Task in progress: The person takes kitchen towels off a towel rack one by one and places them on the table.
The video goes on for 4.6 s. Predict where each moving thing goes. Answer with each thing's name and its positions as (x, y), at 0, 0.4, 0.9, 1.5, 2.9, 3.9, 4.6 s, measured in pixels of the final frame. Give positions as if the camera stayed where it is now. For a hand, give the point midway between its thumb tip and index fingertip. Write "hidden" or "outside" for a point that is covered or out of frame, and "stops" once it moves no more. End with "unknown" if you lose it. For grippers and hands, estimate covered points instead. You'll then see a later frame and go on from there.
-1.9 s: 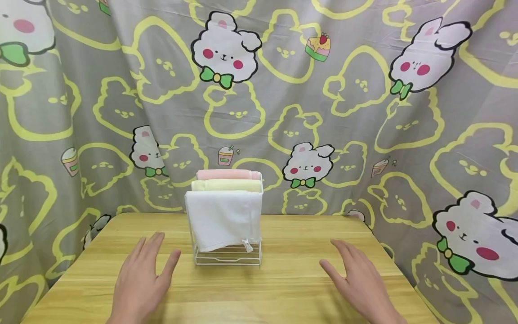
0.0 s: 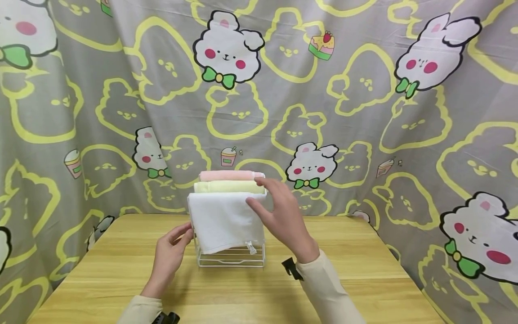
right hand: (250, 191) (237, 187) (230, 193) (225, 198) (229, 188) (236, 187) (239, 196)

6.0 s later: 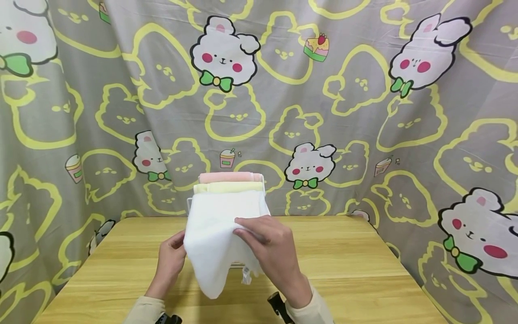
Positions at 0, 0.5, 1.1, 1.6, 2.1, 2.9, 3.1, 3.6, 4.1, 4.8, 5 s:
white towel: (222, 238) (221, 240) (220, 244) (222, 273) (228, 278) (225, 300) (223, 302) (224, 297) stops
right hand: (234, 228) (232, 233) (229, 239) (229, 240) (234, 248) (228, 269) (224, 272) (227, 268) (230, 269) (233, 269) (235, 269)

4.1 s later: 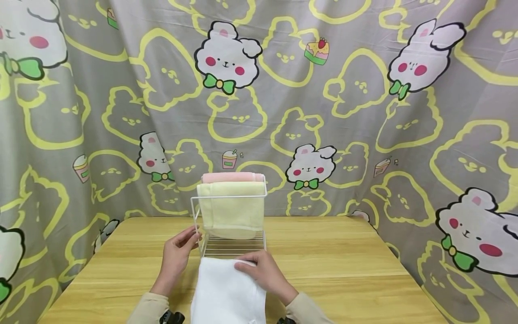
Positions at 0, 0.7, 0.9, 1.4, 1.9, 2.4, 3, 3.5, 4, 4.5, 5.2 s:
right hand: (233, 266) (235, 266) (237, 266) (242, 262) (247, 253) (251, 233) (251, 203) (243, 183) (236, 179) (230, 185) (229, 186)

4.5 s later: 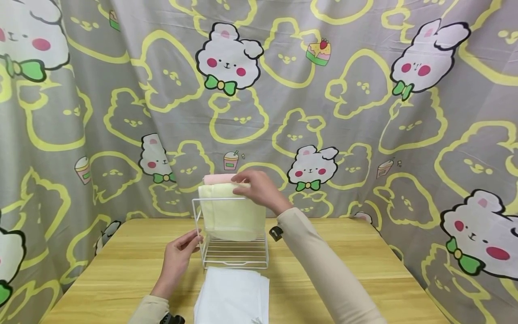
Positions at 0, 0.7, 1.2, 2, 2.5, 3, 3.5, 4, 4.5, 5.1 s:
yellow towel: (232, 212) (233, 212) (233, 210) (232, 199) (233, 195) (233, 190) (240, 196) (256, 205) (275, 222) (294, 247)
right hand: (231, 187) (231, 188) (232, 185) (235, 176) (240, 174) (248, 173) (262, 172) (279, 177) (295, 192) (305, 211)

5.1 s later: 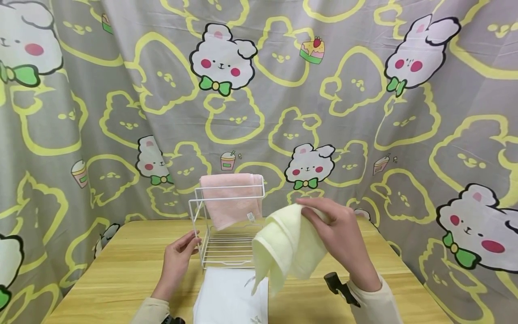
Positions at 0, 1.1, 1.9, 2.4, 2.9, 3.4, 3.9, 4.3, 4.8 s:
yellow towel: (290, 245) (314, 290) (309, 306) (305, 296) stops
right hand: (300, 209) (318, 260) (309, 279) (305, 265) (303, 263) (299, 272) (298, 275) (308, 268) (317, 260)

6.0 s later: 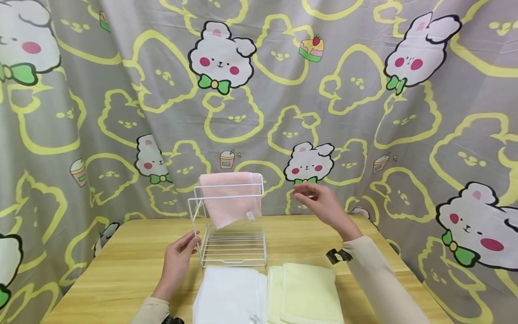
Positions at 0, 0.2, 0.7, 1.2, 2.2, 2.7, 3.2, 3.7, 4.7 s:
pink towel: (231, 198) (231, 198) (231, 198) (231, 198) (231, 198) (231, 199) (231, 199) (231, 197) (230, 183)
right hand: (294, 194) (285, 186) (263, 177) (243, 171) (228, 176) (230, 177) (231, 174) (232, 175) (237, 162)

